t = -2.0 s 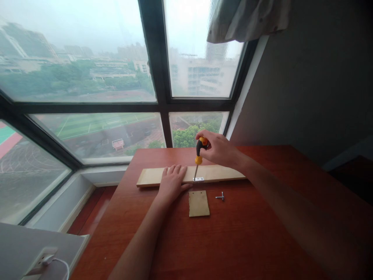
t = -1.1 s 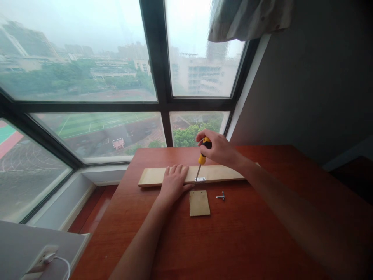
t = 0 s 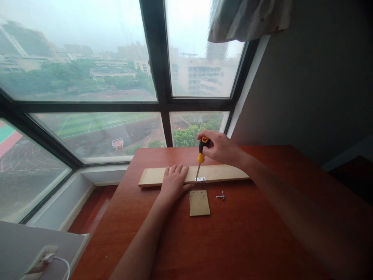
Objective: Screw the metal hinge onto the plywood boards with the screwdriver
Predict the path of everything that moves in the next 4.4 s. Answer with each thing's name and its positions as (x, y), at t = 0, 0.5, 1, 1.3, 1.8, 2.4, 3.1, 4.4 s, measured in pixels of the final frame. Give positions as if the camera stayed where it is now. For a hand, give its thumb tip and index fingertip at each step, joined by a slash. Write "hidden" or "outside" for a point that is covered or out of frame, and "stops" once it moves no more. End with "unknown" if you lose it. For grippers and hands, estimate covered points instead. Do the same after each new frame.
yellow and black screwdriver: (201, 157) (201, 158) (201, 159) (201, 158) (202, 157) (202, 155) (210, 157) (207, 159)
right hand: (205, 148)/(198, 141) (198, 146)/(197, 142) (198, 146)/(201, 144) (201, 149)/(200, 143) (202, 148)/(199, 139) (207, 147)/(198, 139) (216, 148)/(209, 140) (202, 147)/(203, 144)

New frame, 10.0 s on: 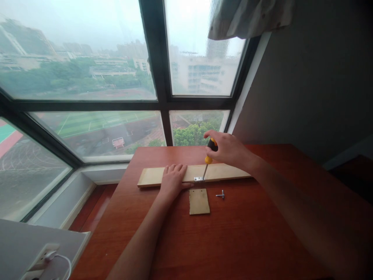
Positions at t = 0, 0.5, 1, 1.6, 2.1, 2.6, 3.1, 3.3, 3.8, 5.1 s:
right hand: (207, 149)/(204, 139) (209, 150)/(202, 141) (208, 148)/(203, 140) (205, 144)/(210, 141) (204, 144)/(210, 142) (203, 143)/(208, 146) (204, 142)/(211, 142) (208, 151)/(200, 145) (208, 149)/(204, 140) (204, 141)/(211, 138)

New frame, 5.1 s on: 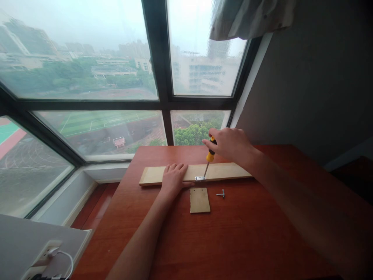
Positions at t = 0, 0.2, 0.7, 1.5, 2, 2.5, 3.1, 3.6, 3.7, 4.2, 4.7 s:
yellow and black screwdriver: (210, 156) (209, 157) (209, 157) (210, 156) (208, 157) (203, 158) (204, 158) (205, 158) (204, 158) (200, 159) (199, 159)
right hand: (205, 141)/(212, 137) (209, 150)/(201, 137) (207, 148)/(202, 136) (207, 143)/(205, 136) (205, 144)/(204, 138) (203, 147)/(202, 144) (203, 147)/(203, 143) (205, 146)/(206, 143) (202, 146)/(205, 143) (199, 151)/(192, 141) (200, 151)/(193, 141)

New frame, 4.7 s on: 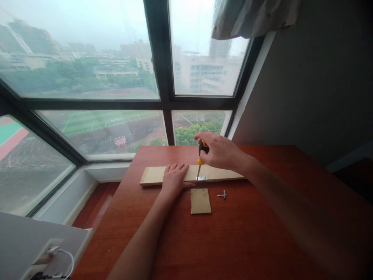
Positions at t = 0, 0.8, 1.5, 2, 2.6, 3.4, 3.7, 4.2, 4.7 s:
right hand: (201, 151)/(195, 141) (200, 149)/(196, 143) (196, 148)/(197, 144) (194, 148)/(199, 146) (200, 150)/(195, 144) (198, 150)/(196, 146) (195, 148)/(200, 148) (198, 147)/(199, 147) (200, 149)/(196, 143)

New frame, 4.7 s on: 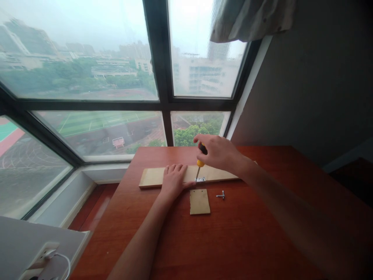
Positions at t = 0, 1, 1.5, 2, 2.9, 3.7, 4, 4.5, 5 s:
yellow and black screwdriver: (200, 162) (200, 161) (200, 160) (209, 157) (213, 160) (209, 159) stops
left hand: (195, 183)/(188, 167) (195, 182)/(189, 167) (194, 183)/(189, 167) (195, 183)/(189, 168) (195, 183)/(188, 168) (195, 183)/(189, 168) (197, 183)/(191, 166) (199, 182)/(200, 174) (198, 183)/(200, 176)
right hand: (199, 150)/(195, 144) (199, 150)/(198, 146) (195, 150)/(197, 142) (210, 147)/(209, 141) (212, 147)/(216, 146) (209, 151)/(209, 143) (211, 151)/(207, 143) stops

